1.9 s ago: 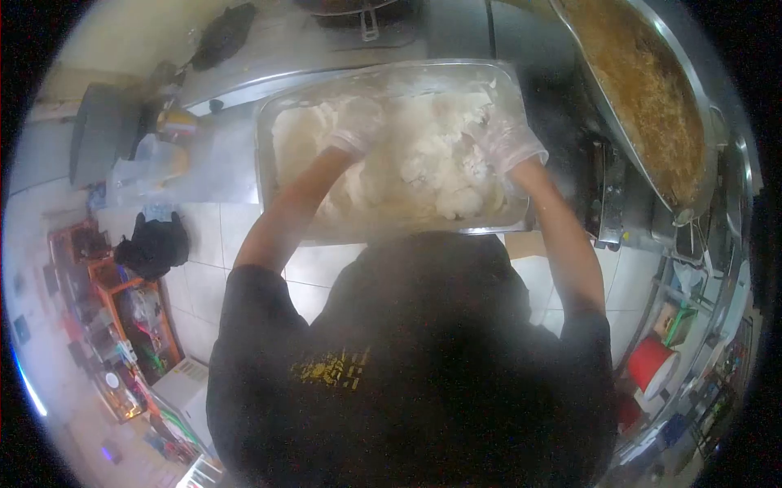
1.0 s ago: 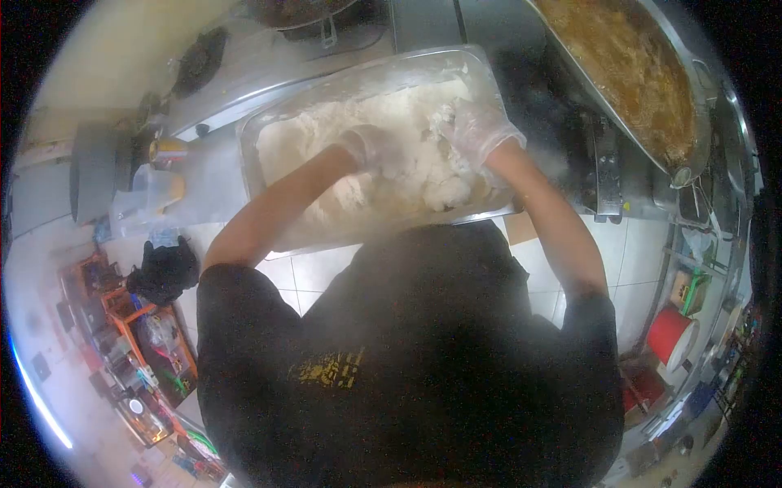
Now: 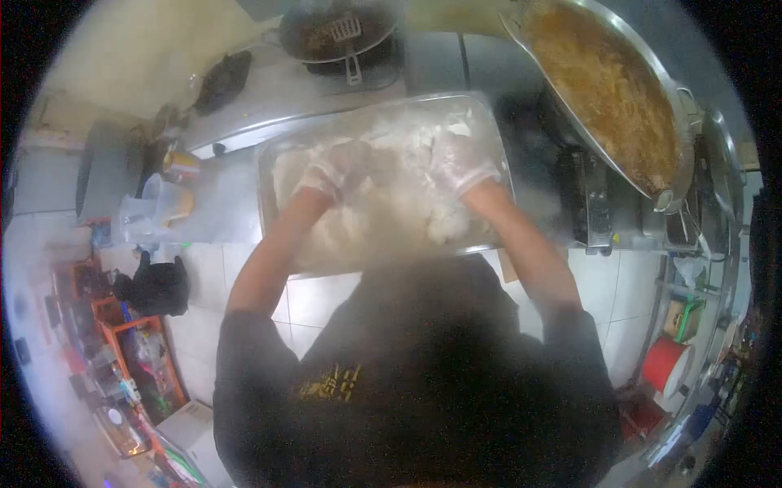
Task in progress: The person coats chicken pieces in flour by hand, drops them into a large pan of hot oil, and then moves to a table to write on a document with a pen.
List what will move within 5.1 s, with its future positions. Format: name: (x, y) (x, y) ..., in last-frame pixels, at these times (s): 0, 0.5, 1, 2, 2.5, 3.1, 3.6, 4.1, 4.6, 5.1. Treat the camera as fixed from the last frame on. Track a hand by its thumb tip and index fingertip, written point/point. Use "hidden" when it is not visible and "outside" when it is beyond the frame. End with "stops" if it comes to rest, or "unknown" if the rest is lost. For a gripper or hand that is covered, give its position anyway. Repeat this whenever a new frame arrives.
handful of floured chicken pieces: (434, 165) (562, 86) (657, 68) hidden hidden hidden hidden hidden hidden hidden
handful of floured chicken pieces: (363, 168) (439, 55) (606, 28) hidden hidden hidden hidden hidden hidden hidden
handful of floured chicken pieces: hidden hidden hidden hidden hidden (405, 209) (395, 214) (393, 207) (395, 225) (387, 204)
left hand: (358, 166)/(362, 152) outside (613, 11)/(606, 4) (559, 23)/(558, 16) (374, 211)/(382, 199) (366, 194)/(366, 185) (352, 196)/(349, 188) (358, 198)/(360, 186) (354, 190)/(355, 177) (359, 200)/(358, 193)
right hand: (419, 149)/(430, 151) (555, 37)/(540, 18) (659, 47)/(655, 46) (673, 66)/(667, 48) (435, 222)/(437, 210) (429, 200)/(435, 187) (390, 204)/(398, 199) (385, 207)/(381, 191) (399, 222)/(388, 210) (380, 200)/(381, 193)

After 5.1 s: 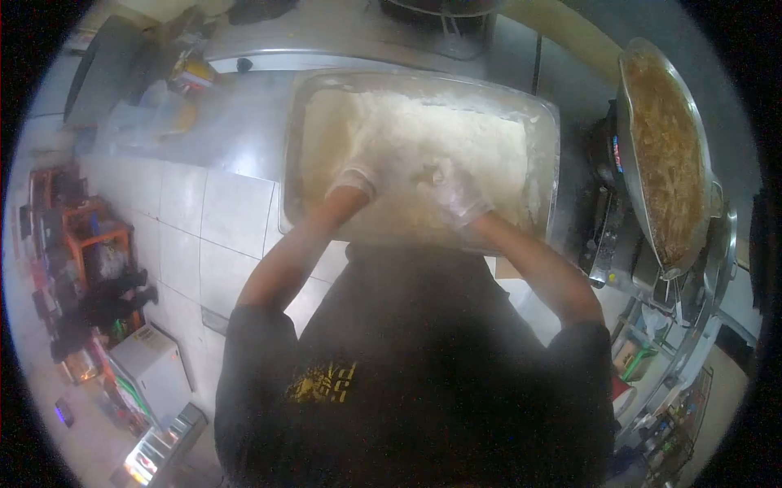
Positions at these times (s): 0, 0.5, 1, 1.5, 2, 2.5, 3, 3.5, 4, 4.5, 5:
handful of floured chicken pieces: (431, 181) (483, 190) (488, 195) (503, 200) (502, 211) (485, 211) (502, 216) (493, 216) (489, 213) (488, 208) (492, 203)
left hand: (402, 167)/(400, 158) (456, 151)/(454, 132) (472, 178)/(472, 162) (506, 159)/(503, 145) (451, 166)/(450, 157) (409, 159)/(408, 153) (443, 125)/(443, 114) (460, 218)/(458, 198) (367, 184)/(360, 151) (357, 190)/(351, 178) (362, 170)/(359, 159)
right hand: (427, 175)/(427, 167) (490, 187)/(491, 165) (501, 192)/(508, 185) (511, 192)/(517, 201) (505, 202)/(510, 202) (477, 201)/(479, 197) (489, 195)/(487, 190) (488, 195)/(483, 190) (484, 178)/(485, 168) stops

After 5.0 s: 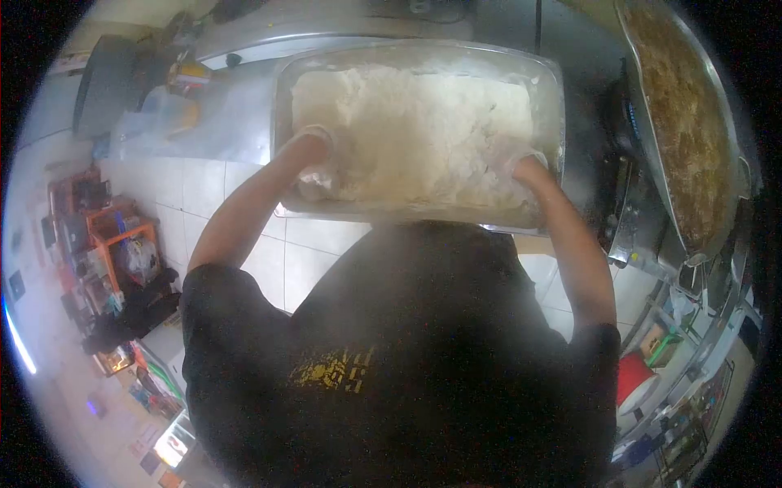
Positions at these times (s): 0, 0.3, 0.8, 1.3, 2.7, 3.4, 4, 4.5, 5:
handful of floured chicken pieces: (494, 173) (485, 171) (484, 171) (474, 165) (482, 167) (559, 110) (734, 206) (724, 205) hidden
handful of floured chicken pieces: (320, 181) (331, 173) (323, 184) (339, 181) (395, 176) (484, 111) (701, 135) (694, 156) hidden
left hand: (349, 148)/(347, 137) (350, 143)/(348, 131) (351, 180)/(352, 169) (364, 170)/(356, 161) (402, 164)/(411, 150) (498, 71)/(515, 58) (737, 167)/(734, 139) (722, 175)/(719, 152) unknown
right hand: (478, 149)/(483, 138) (480, 150)/(484, 137) (481, 150)/(487, 146) (479, 145)/(480, 131) (491, 145)/(491, 140) (564, 110)/(553, 101) unknown

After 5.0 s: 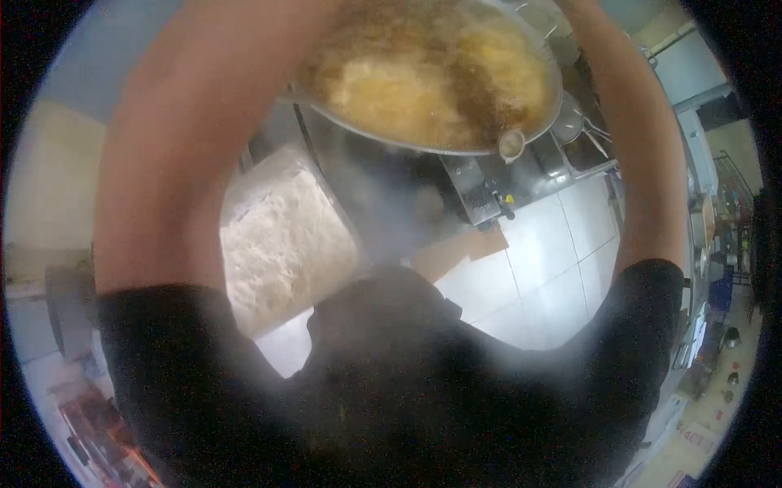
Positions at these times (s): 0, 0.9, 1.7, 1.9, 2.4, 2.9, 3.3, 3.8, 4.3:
metal tray of white flour: (283, 242) (283, 242) (283, 242) (283, 242) (283, 242) (283, 242) (270, 251) (276, 251) (433, 336)
left hand: (431, 16)/outside (201, 384)/(206, 357) (246, 318)/(253, 296) (243, 312)/(247, 301) (223, 265)/(226, 254) (234, 336)/(204, 304) (181, 334)/(188, 315) (195, 329)/(198, 318) (455, 338)/(447, 312)
right hand: outside (486, 219)/(485, 220) (256, 290)/(228, 305) (251, 286)/(235, 298) (314, 254)/(302, 258) (229, 304)/(228, 289) (270, 230)/(277, 218) (343, 225)/(357, 212) (542, 363)/(539, 358)

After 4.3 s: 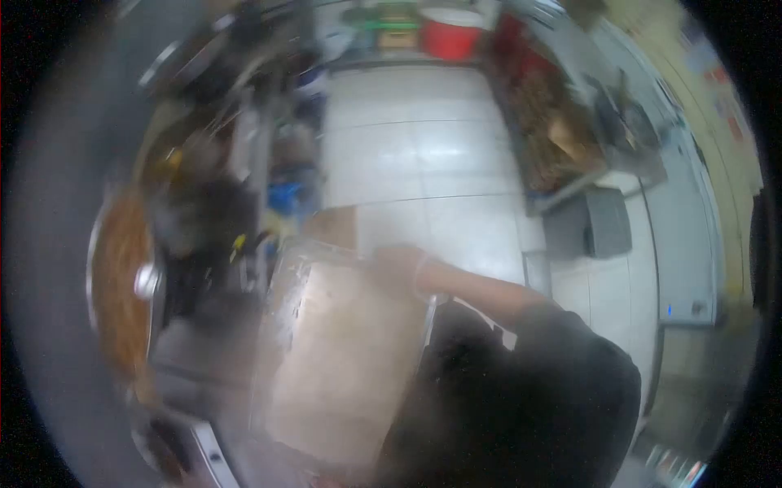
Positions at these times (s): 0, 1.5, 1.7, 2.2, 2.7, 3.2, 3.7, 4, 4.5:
metal tray of white flour: (342, 360) outside outside outside stops
left hand: (299, 369)/(288, 359) outside outside outside outside outside/(506, 2) (515, 16)/(510, 20) (545, 19)/(541, 24) (536, 12)/(533, 14)
right hand: (370, 278)/(378, 270) outside/(530, 1) outside outside outside (561, 50)/(564, 55) (582, 71)/(585, 73) (571, 40)/(576, 46) (537, 10)/(544, 16)

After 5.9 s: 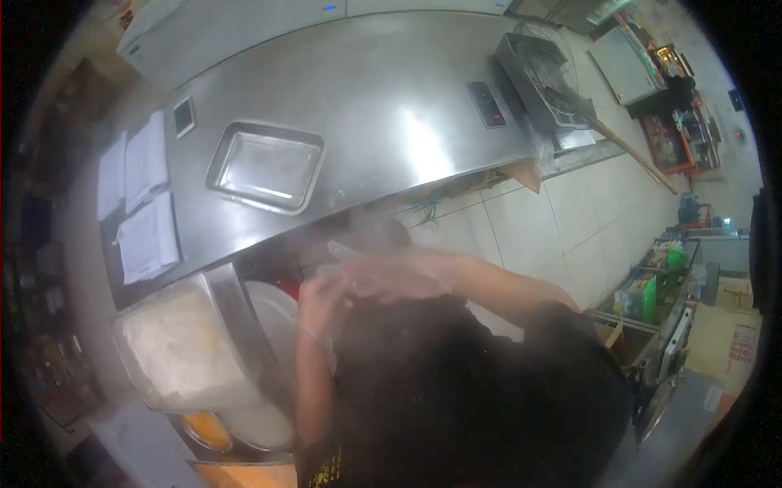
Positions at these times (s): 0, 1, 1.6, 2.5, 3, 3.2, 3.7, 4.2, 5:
left hand: (348, 281)/(352, 280) (410, 153)/(409, 157) (314, 222)/(320, 222) (170, 363)/(158, 367) (160, 412)/(160, 383) (166, 422)/(165, 391) (177, 421)/(176, 391) (191, 405)/(200, 377) (179, 445)/(171, 401)
right hand: (364, 257)/(345, 268) (457, 108)/(429, 116) (309, 145)/(286, 168) (201, 290)/(205, 275) (165, 380)/(164, 374) (167, 375)/(166, 370) (171, 393)/(170, 390) (186, 405)/(182, 410) (194, 365)/(195, 356)

